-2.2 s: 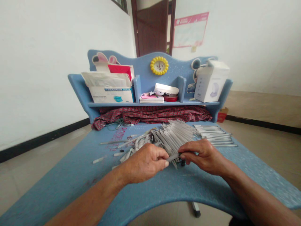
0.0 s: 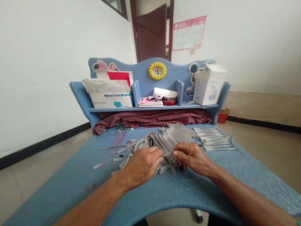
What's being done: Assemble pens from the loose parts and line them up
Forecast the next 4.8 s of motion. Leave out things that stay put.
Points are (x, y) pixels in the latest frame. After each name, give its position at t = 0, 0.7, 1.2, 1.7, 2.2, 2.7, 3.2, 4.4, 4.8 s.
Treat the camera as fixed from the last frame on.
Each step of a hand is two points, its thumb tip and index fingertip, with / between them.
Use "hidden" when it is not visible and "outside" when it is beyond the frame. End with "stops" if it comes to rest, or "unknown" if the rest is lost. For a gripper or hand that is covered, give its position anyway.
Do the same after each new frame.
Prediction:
translucent grey pen barrel: (167, 154) (169, 150) (170, 147) (170, 144) (164, 130) (144, 123) (141, 128) (156, 149) (148, 160)
left hand: (161, 158)/(163, 159) (162, 153)/(162, 156) (162, 152)/(163, 154) (165, 149)/(166, 150) (163, 134)/(164, 134) (148, 124)/(146, 124) (144, 125)/(143, 127) (129, 161)/(133, 159) (130, 165)/(133, 161)
right hand: (173, 153)/(176, 160) (173, 149)/(180, 159) (175, 145)/(181, 156) (176, 141)/(182, 151) (177, 144)/(185, 148) (166, 155)/(165, 158) (158, 152)/(158, 155) (158, 152)/(159, 149) (154, 164)/(150, 166)

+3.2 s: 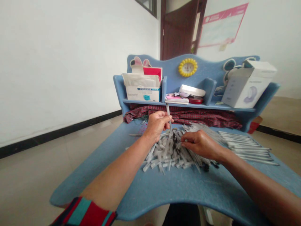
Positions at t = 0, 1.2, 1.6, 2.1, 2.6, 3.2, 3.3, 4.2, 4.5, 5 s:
translucent grey pen barrel: (169, 119) (184, 141) (174, 150) (176, 142) (183, 130) (181, 128) (183, 128) (232, 129) (230, 131) (228, 130)
clear pen cap: hidden hidden hidden (158, 144) (171, 128) (172, 125) (174, 125) hidden hidden hidden
left hand: (173, 117)/(172, 119) (155, 148)/(158, 146) (156, 151)/(158, 148) (158, 147)/(160, 146) (172, 129)/(170, 130) (175, 124)/(171, 126) (176, 124)/(171, 126) (184, 127)/(181, 131) (184, 131)/(181, 134) (182, 132)/(180, 135)
right hand: (184, 144)/(183, 147) (186, 144)/(187, 141) (181, 154)/(177, 155) (178, 144)/(179, 142) (194, 134)/(195, 134) (194, 133)/(191, 133) (194, 132)/(191, 132) (243, 131)/(239, 132) (247, 137)/(242, 136) (247, 136)/(240, 136)

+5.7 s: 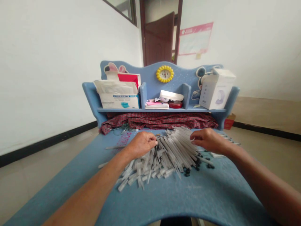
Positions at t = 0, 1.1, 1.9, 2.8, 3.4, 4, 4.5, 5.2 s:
translucent grey pen barrel: hidden hidden hidden hidden (159, 137) (155, 137) (161, 139) (167, 140)
thin black ink refill: hidden hidden hidden hidden (174, 145) (180, 140) (174, 143) hidden
left hand: (156, 143)/(156, 146) (160, 145)/(159, 149) (163, 145)/(168, 140) (158, 141)/(160, 142) (155, 140)/(156, 141) (150, 139)/(152, 140) (159, 144)/(160, 144) (164, 145)/(167, 145)
right hand: (195, 141)/(192, 143) (173, 157)/(177, 162) (177, 149)/(182, 154) (178, 157)/(179, 162) (185, 147)/(184, 153) (191, 142)/(195, 150) (184, 143)/(189, 152) (193, 175)/(191, 180)

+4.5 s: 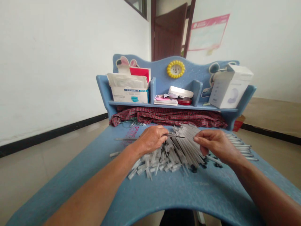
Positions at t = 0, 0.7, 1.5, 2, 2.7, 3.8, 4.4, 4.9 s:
translucent grey pen barrel: (169, 134) (176, 135) (179, 137) (181, 140) (182, 142) (183, 144) (183, 145) (183, 147)
small black end plug: hidden hidden (197, 146) (197, 141) (193, 140) (190, 142) (191, 144) (191, 145)
left hand: (167, 138)/(168, 138) (172, 139)/(175, 139) (174, 141)/(177, 144) (177, 144)/(179, 147) (179, 148)/(180, 151) (178, 150)/(178, 154) stops
right hand: (193, 138)/(198, 148) (200, 171)/(197, 175) (198, 149)/(195, 147) (199, 143)/(196, 140) (194, 142)/(194, 139) (191, 146)/(190, 144) (190, 147)/(189, 147) (191, 146)/(193, 153)

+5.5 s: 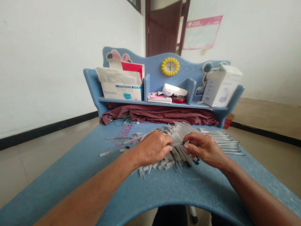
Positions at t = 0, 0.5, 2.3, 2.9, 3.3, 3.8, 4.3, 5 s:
translucent grey pen barrel: (176, 144) (175, 143) (157, 123) (151, 122) (152, 122) (153, 122) (157, 124) (160, 125)
clear pen cap: hidden hidden hidden (171, 141) (171, 136) (166, 137) (167, 138) (169, 140)
left hand: (171, 148)/(171, 151) (169, 146)/(168, 147) (158, 129)/(155, 130) (156, 120)/(154, 123) (157, 120)/(155, 122) (156, 119)/(154, 120) (162, 122)/(159, 123) (166, 124)/(164, 127)
right hand: (183, 145)/(184, 149) (180, 143)/(186, 152) (169, 167)/(166, 170) (166, 145)/(169, 141) (171, 139)/(172, 136) (169, 138)/(167, 138) (168, 140)/(168, 142) (169, 142)/(170, 144)

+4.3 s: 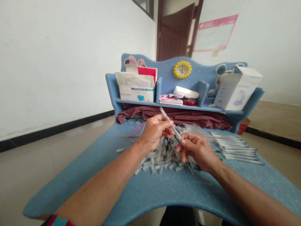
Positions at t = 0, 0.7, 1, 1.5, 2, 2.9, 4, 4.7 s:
translucent grey pen barrel: (171, 124) (173, 125) (174, 126) (174, 127) (176, 139) (221, 132) hidden hidden
clear pen cap: (179, 138) (181, 139) (183, 139) (179, 143) (170, 154) hidden hidden hidden
left hand: (175, 122)/(173, 123) (179, 125)/(177, 127) (180, 125)/(177, 127) (180, 123)/(176, 127) (186, 134)/(176, 140) (183, 135)/(178, 143) (183, 135)/(177, 143) (183, 138)/(178, 144)
right hand: (181, 140)/(180, 142) (182, 142)/(182, 144) (183, 141)/(184, 143) (184, 137)/(182, 142) (190, 138)/(183, 131) (234, 135)/(234, 133) (207, 157)/(209, 159) (207, 161)/(210, 162)

